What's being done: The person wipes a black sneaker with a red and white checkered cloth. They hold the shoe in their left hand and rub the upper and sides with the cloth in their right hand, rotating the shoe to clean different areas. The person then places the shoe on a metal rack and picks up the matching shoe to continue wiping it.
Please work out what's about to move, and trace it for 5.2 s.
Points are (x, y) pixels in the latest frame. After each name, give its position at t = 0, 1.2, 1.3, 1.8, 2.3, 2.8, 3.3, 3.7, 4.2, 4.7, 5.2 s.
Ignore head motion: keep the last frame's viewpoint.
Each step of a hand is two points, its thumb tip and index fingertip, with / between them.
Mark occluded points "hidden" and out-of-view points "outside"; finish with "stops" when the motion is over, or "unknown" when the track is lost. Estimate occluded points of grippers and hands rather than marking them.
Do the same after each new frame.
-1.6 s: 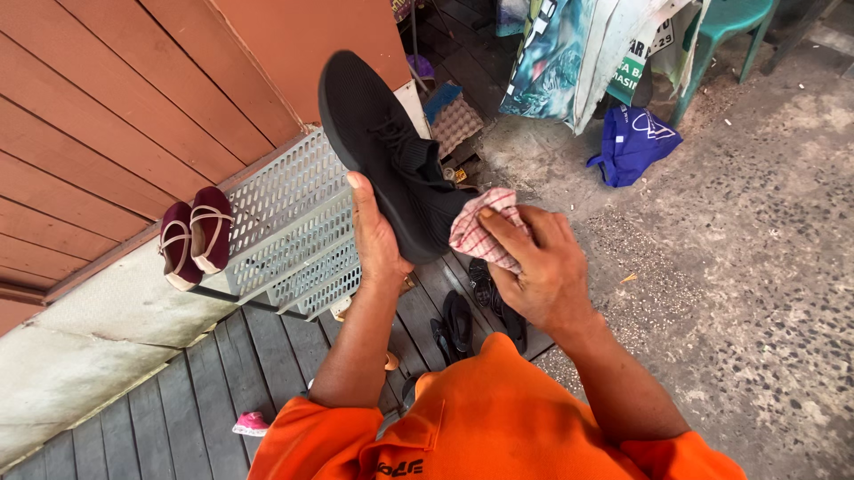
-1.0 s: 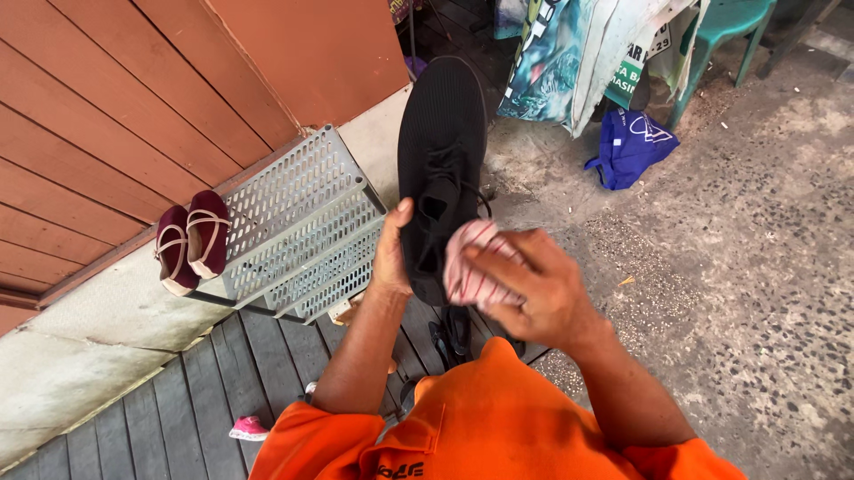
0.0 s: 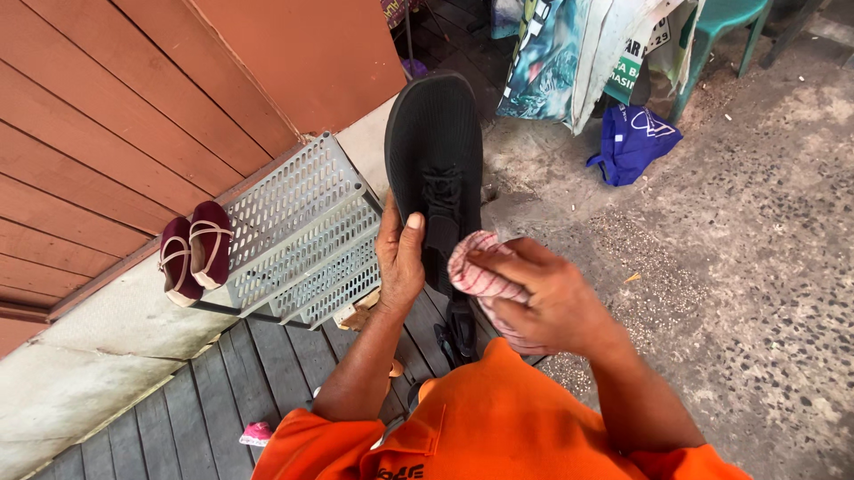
black lace-up sneaker: (438, 180) (454, 202) (469, 219) (477, 226) (481, 226) (479, 226) (445, 200) (420, 183) (402, 173) (394, 170) (428, 187)
red and white checkered cloth: (486, 273) (514, 186) (478, 203) (496, 205) (547, 167) (567, 161) (544, 197) (462, 276) (456, 273) (454, 274) (478, 224)
left hand: (414, 216)/(401, 180) (431, 224)/(419, 187) (443, 232)/(430, 193) (450, 240)/(439, 197) (455, 242)/(445, 202) (451, 240)/(438, 201) (419, 226)/(410, 187) (398, 216)/(398, 185) (383, 213)/(377, 180) (379, 211)/(381, 181) (408, 218)/(413, 191)
right hand: (490, 297)/(475, 256) (522, 218)/(519, 171) (495, 236)/(479, 201) (513, 225)/(492, 204) (545, 189)/(547, 149) (564, 192)/(578, 136) (535, 202)/(547, 152) (477, 304)/(452, 267) (472, 302)/(452, 259) (469, 306)/(452, 258) (466, 264)/(482, 195)

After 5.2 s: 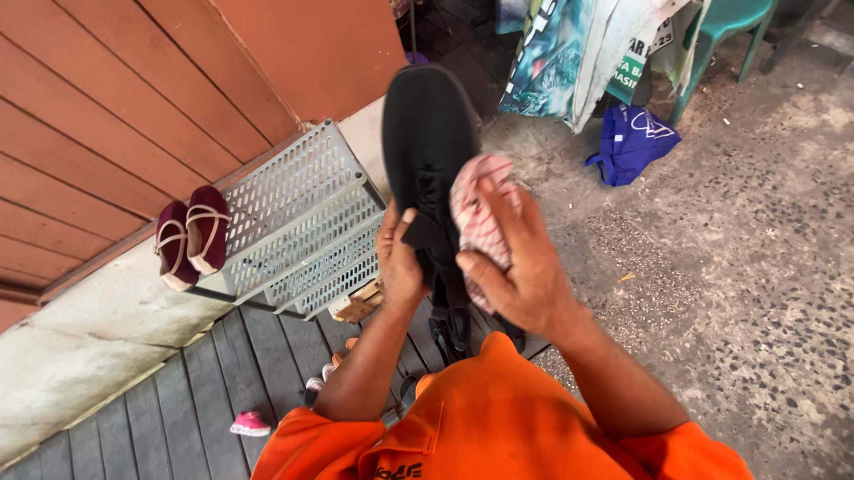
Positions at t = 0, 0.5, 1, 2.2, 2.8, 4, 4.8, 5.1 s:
black lace-up sneaker: (430, 180) (453, 189) (491, 175) (519, 201) (503, 224) (488, 230) (484, 224) (431, 181)
red and white checkered cloth: (482, 216) (497, 218) (567, 225) (594, 224) (582, 193) (555, 194) (557, 194) (473, 256)
left hand: (409, 211)/(414, 185) (436, 219)/(438, 192) (469, 198)/(473, 171) (494, 226)/(490, 187) (475, 239)/(469, 199) (461, 243)/(457, 207) (455, 240)/(450, 203) (410, 210)/(406, 178)
right hand: (468, 256)/(486, 186) (499, 247)/(508, 189) (565, 257)/(581, 191) (573, 242)/(613, 183) (568, 208)/(602, 146) (542, 206)/(570, 146) (538, 205)/(564, 148) (481, 288)/(470, 233)

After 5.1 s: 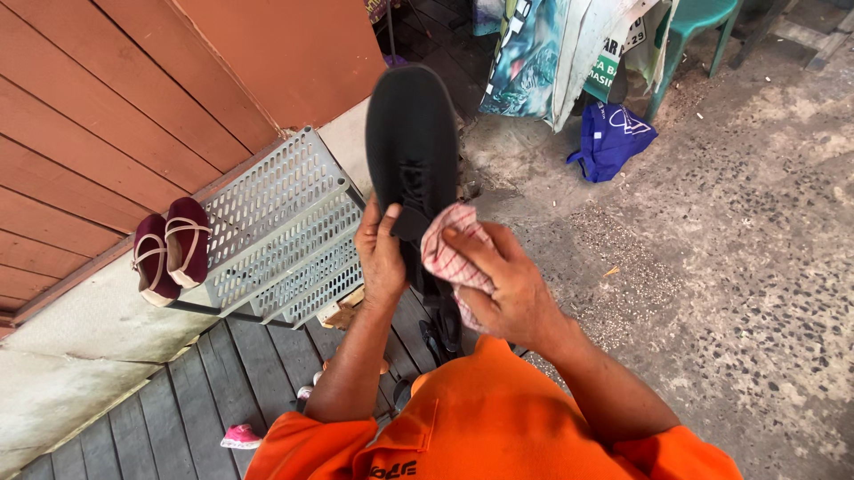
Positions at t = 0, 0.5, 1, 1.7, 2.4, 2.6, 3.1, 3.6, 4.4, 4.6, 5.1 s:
black lace-up sneaker: (414, 180) (448, 194) (404, 179) (424, 194) (436, 205) (444, 215) (439, 211) (473, 231) (392, 246) (367, 258) (236, 265)
red and white checkered cloth: (456, 253) (500, 203) (494, 239) (497, 221) (502, 217) (495, 211) (486, 234) (521, 191) (418, 254) (388, 242) (274, 291)
left hand: (394, 209)/(388, 178) (425, 219)/(415, 185) (390, 209)/(378, 177) (402, 223)/(389, 189) (410, 227)/(401, 195) (426, 231)/(416, 198) (410, 234)/(420, 193) (461, 271)/(450, 217) (387, 277)/(366, 242) (358, 283)/(341, 253) (228, 291)/(224, 266)
right hand: (465, 285)/(451, 231) (493, 229)/(503, 163) (497, 258)/(485, 201) (492, 239)/(496, 183) (493, 234)/(496, 176) (484, 231)/(496, 172) (486, 253)/(475, 214) (534, 212)/(517, 175) (431, 270)/(410, 230) (391, 247)/(378, 206) (284, 302)/(262, 269)

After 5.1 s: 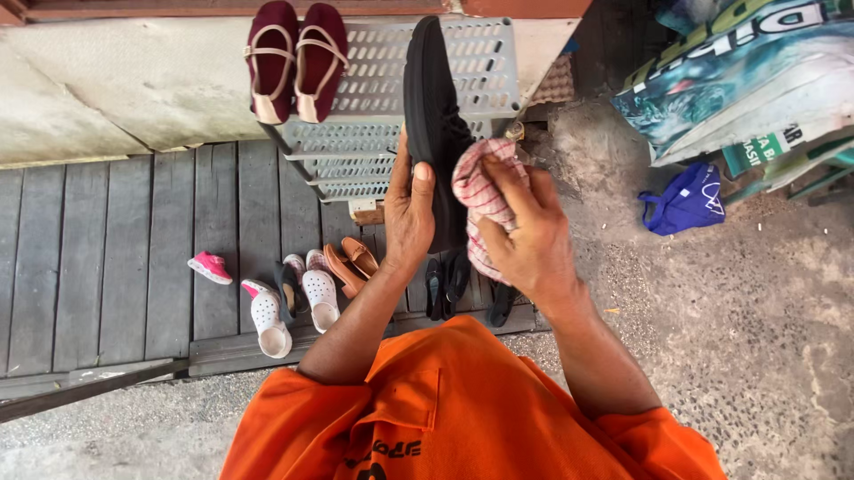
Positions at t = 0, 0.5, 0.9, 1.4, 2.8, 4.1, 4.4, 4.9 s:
black lace-up sneaker: (435, 136) (397, 133) (429, 142) (435, 141) (384, 84) (252, 81) stops
red and white checkered cloth: (486, 197) (423, 195) (485, 194) (490, 182) (364, 68) (571, 151) (649, 188) (745, 265)
left hand: (422, 166)/(408, 127) (324, 135)/(359, 115) (361, 135)/(416, 122) (417, 152)/(405, 140) (346, 81)/(329, 63) (549, 158)/(548, 143) (610, 193)/(611, 186) (564, 230)/(548, 231)
right hand: (486, 214)/(492, 166) (427, 212)/(421, 177) (483, 188)/(479, 150) (475, 179)/(471, 153) (348, 63)/(351, 56) (575, 135)/(575, 126) (655, 173)/(658, 159) (752, 248)/(753, 237)

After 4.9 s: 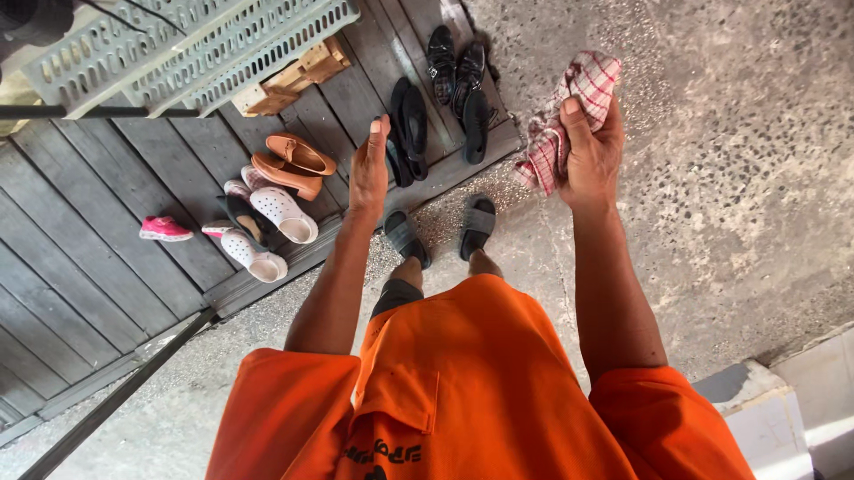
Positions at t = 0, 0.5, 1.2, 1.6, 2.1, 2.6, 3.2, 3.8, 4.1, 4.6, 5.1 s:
red and white checkered cloth: (571, 117) (527, 149) (472, 199) (466, 189) (470, 198) (479, 224) (449, 300) (413, 283) (470, 293) (412, 349) (355, 400)
black lace-up sneaker: (475, 127) (475, 127) (475, 127) (452, 156) (450, 162) (445, 188) (395, 180) (365, 159) (350, 125) (361, 191) (358, 205)
left hand: (376, 124)/(384, 118) (430, 169)/(418, 163) (457, 185)/(440, 184) (456, 171)/(452, 166) (458, 178)/(448, 172) (467, 212)/(467, 207) (349, 242)/(397, 214) (305, 251)/(374, 240) (272, 280)/(346, 236) (297, 303)/(356, 267) (282, 372)/(343, 304)
right hand: (571, 93)/(581, 72) (521, 130)/(530, 112) (467, 180)/(475, 172) (463, 176)/(470, 168) (467, 180)/(477, 172) (474, 208)/(480, 192) (423, 291)/(421, 244) (402, 286)/(406, 229) (472, 299)/(491, 221) (418, 358)/(394, 360) (393, 398)/(355, 439)

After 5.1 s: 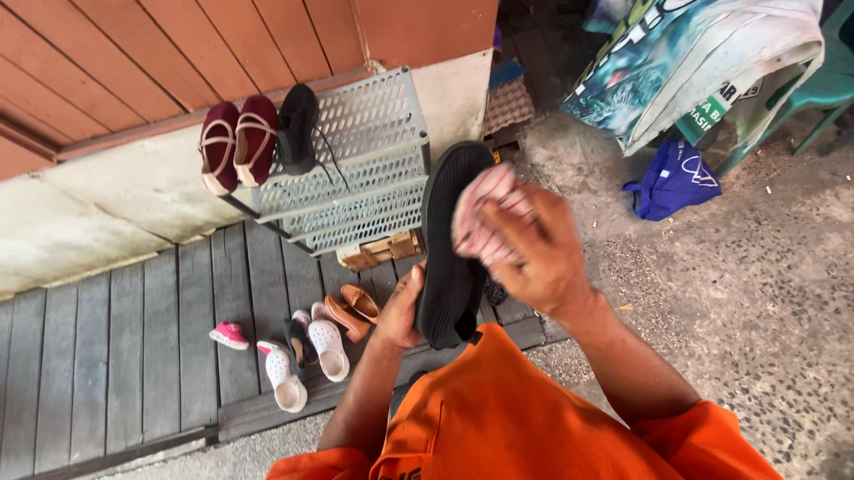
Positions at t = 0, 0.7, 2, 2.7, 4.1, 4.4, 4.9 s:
red and white checkered cloth: (488, 216) (543, 163) (552, 170) (503, 221) (538, 154) (476, 220) (483, 242)
black lace-up sneaker: (454, 247) (452, 247) (453, 245) (457, 243) (463, 243) (463, 249) (456, 224)
left hand: (414, 269)/(453, 255) (408, 270)/(449, 262) (407, 264)/(446, 262) (434, 288)/(455, 250) (447, 284)/(432, 231) (449, 284)/(436, 229) (441, 268)/(425, 218)
right hand: (496, 250)/(494, 212) (535, 173)/(544, 133) (554, 184)/(547, 159) (490, 242)/(500, 201) (520, 171)/(534, 134) (480, 236)/(482, 205) (481, 274)/(469, 240)

